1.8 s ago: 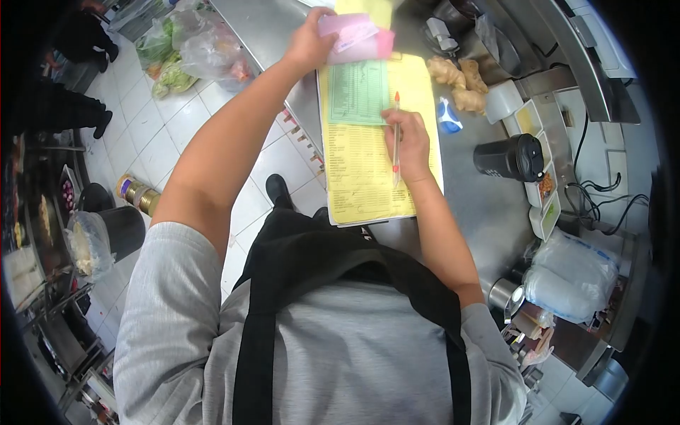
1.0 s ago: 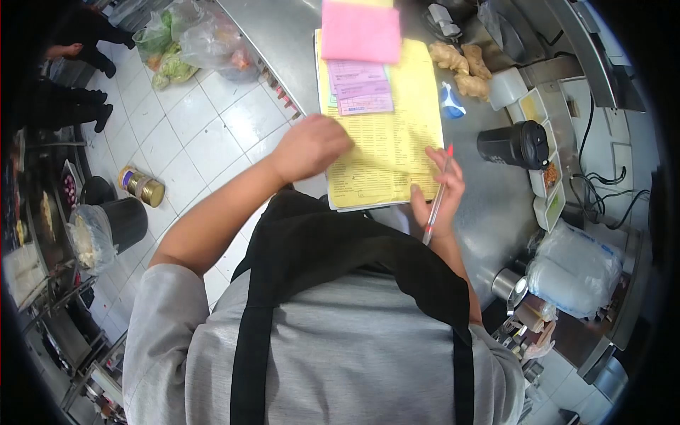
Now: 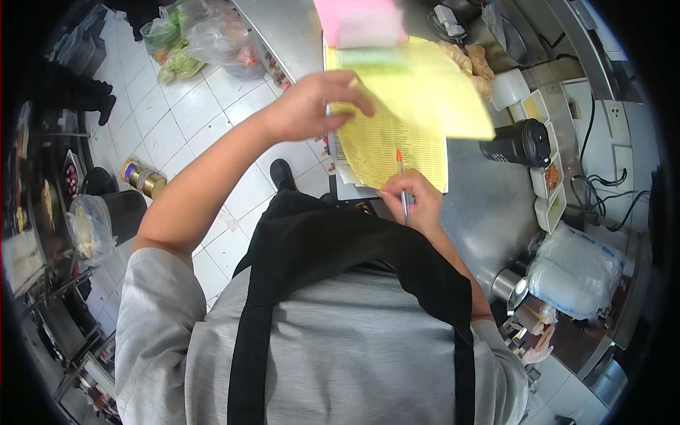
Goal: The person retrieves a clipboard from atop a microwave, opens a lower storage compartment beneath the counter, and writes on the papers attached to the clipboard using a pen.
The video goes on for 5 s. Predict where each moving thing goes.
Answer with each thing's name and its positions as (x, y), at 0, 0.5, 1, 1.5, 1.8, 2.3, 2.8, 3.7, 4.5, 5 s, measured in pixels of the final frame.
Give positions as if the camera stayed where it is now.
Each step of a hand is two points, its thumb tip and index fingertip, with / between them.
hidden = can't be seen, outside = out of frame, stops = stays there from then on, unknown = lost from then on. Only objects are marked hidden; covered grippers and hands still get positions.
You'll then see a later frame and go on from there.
clipboard with colored papers: (385, 115) (386, 114) (389, 106) (386, 108) (385, 104) (383, 107) (383, 106) (382, 104) (379, 100) (376, 102)
clear pen with red ends: (404, 191) (442, 200) (492, 191) (462, 158) (445, 125) (432, 124) (411, 105) (407, 112) (390, 103) (399, 68)
left hand: (342, 114)/(366, 109) (357, 12)/(354, 8) (351, 118)/(357, 111) (347, 46)/(356, 40) (339, 123)/(342, 118) (344, 79)/(348, 42) (349, 86)/(342, 78) (338, 73)/(350, 73) (345, 78)/(347, 64) (348, 60)/(342, 30)
right hand: (381, 189)/(393, 187) (403, 192)/(426, 188) (488, 168)/(488, 158) (457, 127)/(455, 122) (440, 104)/(443, 103) (405, 105)/(429, 99) (390, 97)/(401, 89) (389, 99)/(398, 93) (377, 75)/(381, 71) (387, 5)/(378, 3)

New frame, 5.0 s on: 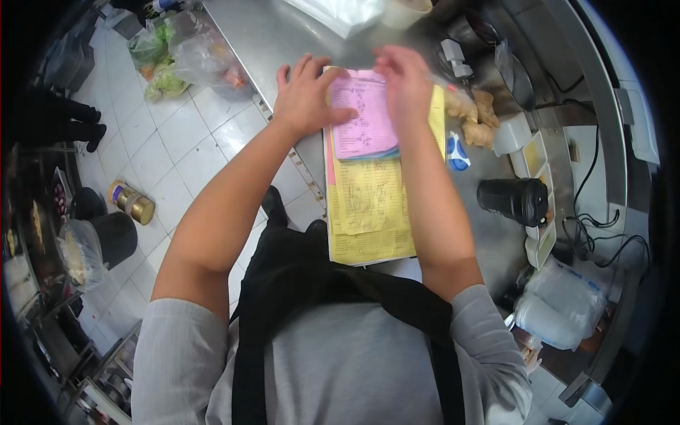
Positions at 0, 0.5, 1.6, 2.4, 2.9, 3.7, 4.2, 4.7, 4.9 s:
clear pen with red ends: (406, 132) (414, 94) (412, 97) (415, 101) stops
left hand: (350, 114)/(344, 77) (348, 115)/(352, 83) (349, 118)/(354, 83) (348, 114)/(354, 83) (341, 102)/(353, 82) unknown
right hand: (399, 53)/(389, 49) (386, 83)/(390, 83) (382, 86)/(385, 93) (385, 88)/(389, 93) stops

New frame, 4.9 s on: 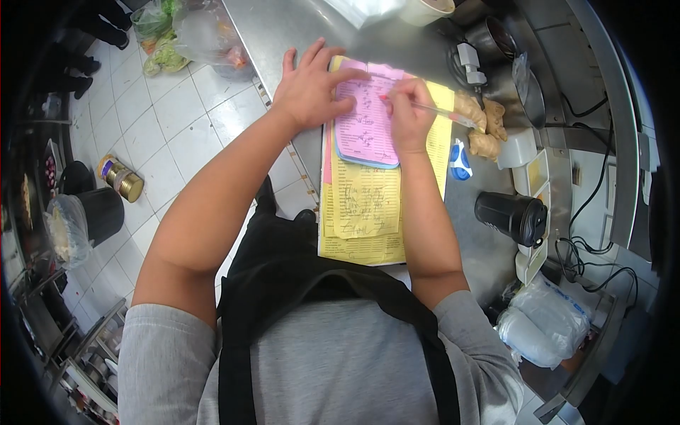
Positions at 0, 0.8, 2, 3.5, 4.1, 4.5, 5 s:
clear pen with red ends: (427, 107) (430, 113) (429, 115) (425, 116) (427, 121) stops

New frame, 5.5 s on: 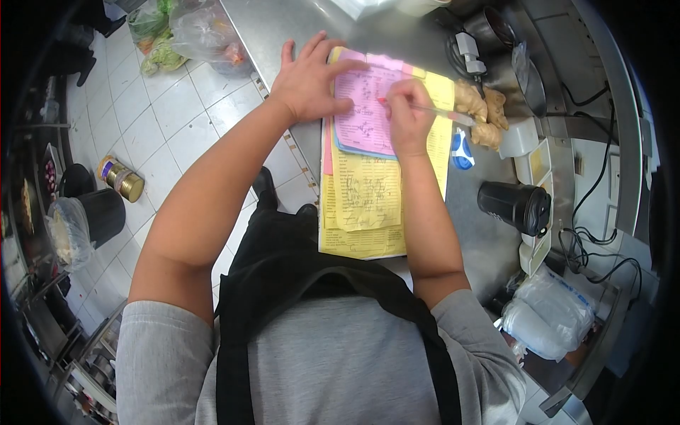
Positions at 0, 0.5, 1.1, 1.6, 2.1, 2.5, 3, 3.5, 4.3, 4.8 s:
clear pen with red ends: (425, 108) (440, 106) (429, 121) (429, 123) (428, 124) (429, 123) (428, 124) (427, 120) (435, 123) (431, 127)
right hand: (391, 92)/(394, 97) (407, 88)/(413, 93) (393, 103)/(396, 107) (394, 105)/(397, 108) (393, 106)/(395, 109) (395, 106)/(397, 109) (394, 106)/(396, 110) (390, 104)/(392, 109) (401, 104)/(403, 109) (396, 109)/(401, 113)

